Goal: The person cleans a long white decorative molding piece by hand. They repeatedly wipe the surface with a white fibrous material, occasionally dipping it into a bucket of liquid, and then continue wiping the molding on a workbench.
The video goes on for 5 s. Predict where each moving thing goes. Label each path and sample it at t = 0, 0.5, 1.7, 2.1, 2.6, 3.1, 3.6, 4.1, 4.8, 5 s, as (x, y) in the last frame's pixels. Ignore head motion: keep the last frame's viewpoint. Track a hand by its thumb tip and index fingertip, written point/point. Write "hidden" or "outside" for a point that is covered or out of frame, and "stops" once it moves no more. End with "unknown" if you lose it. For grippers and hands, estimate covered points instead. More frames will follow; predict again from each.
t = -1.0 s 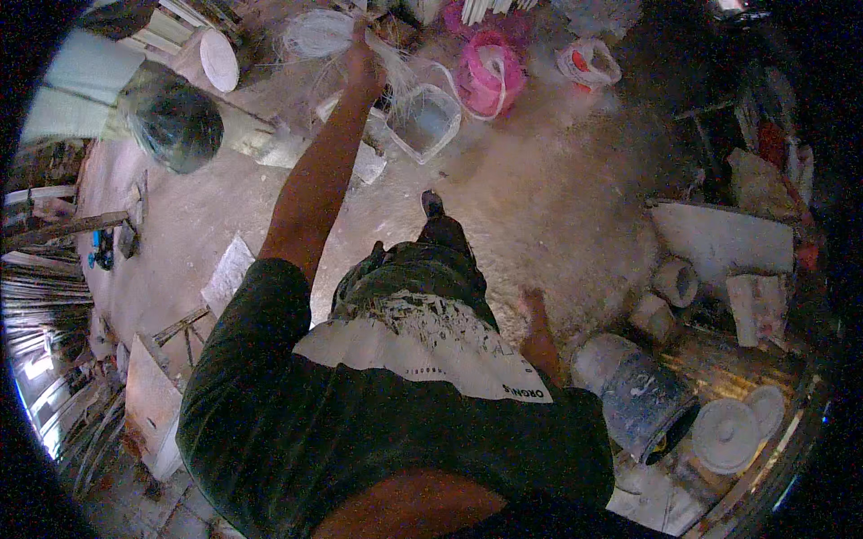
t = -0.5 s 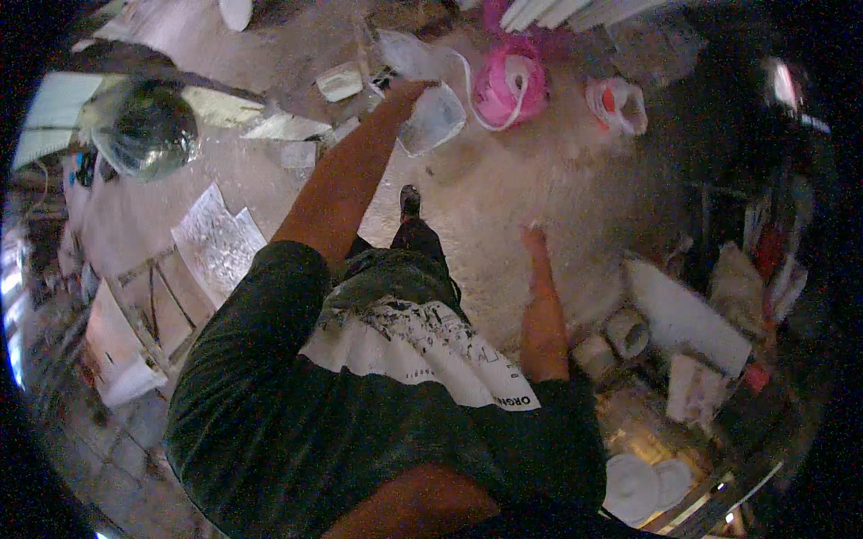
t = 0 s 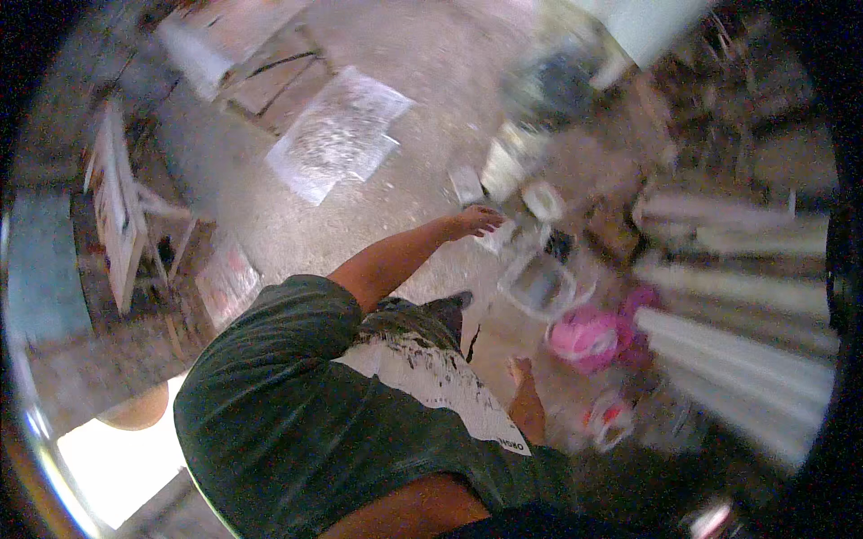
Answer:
left hand: (501, 219)/(504, 220) (245, 267)/(252, 267) (186, 227)/(192, 229) (149, 186)/(154, 187) (160, 158)/(164, 161) (150, 135)/(153, 137) (146, 143)/(150, 144) (133, 122)/(135, 123) (96, 169)/(98, 170) (100, 169)/(102, 171)
right hand: (509, 364)/(510, 366) (432, 223)/(442, 217) (211, 53)/(213, 45) (206, 56)/(212, 50) (201, 66)/(204, 58) (207, 64)/(210, 61) (199, 48)/(205, 44) (175, 39)/(173, 39) (91, 164)/(91, 168) (92, 194)/(91, 197)

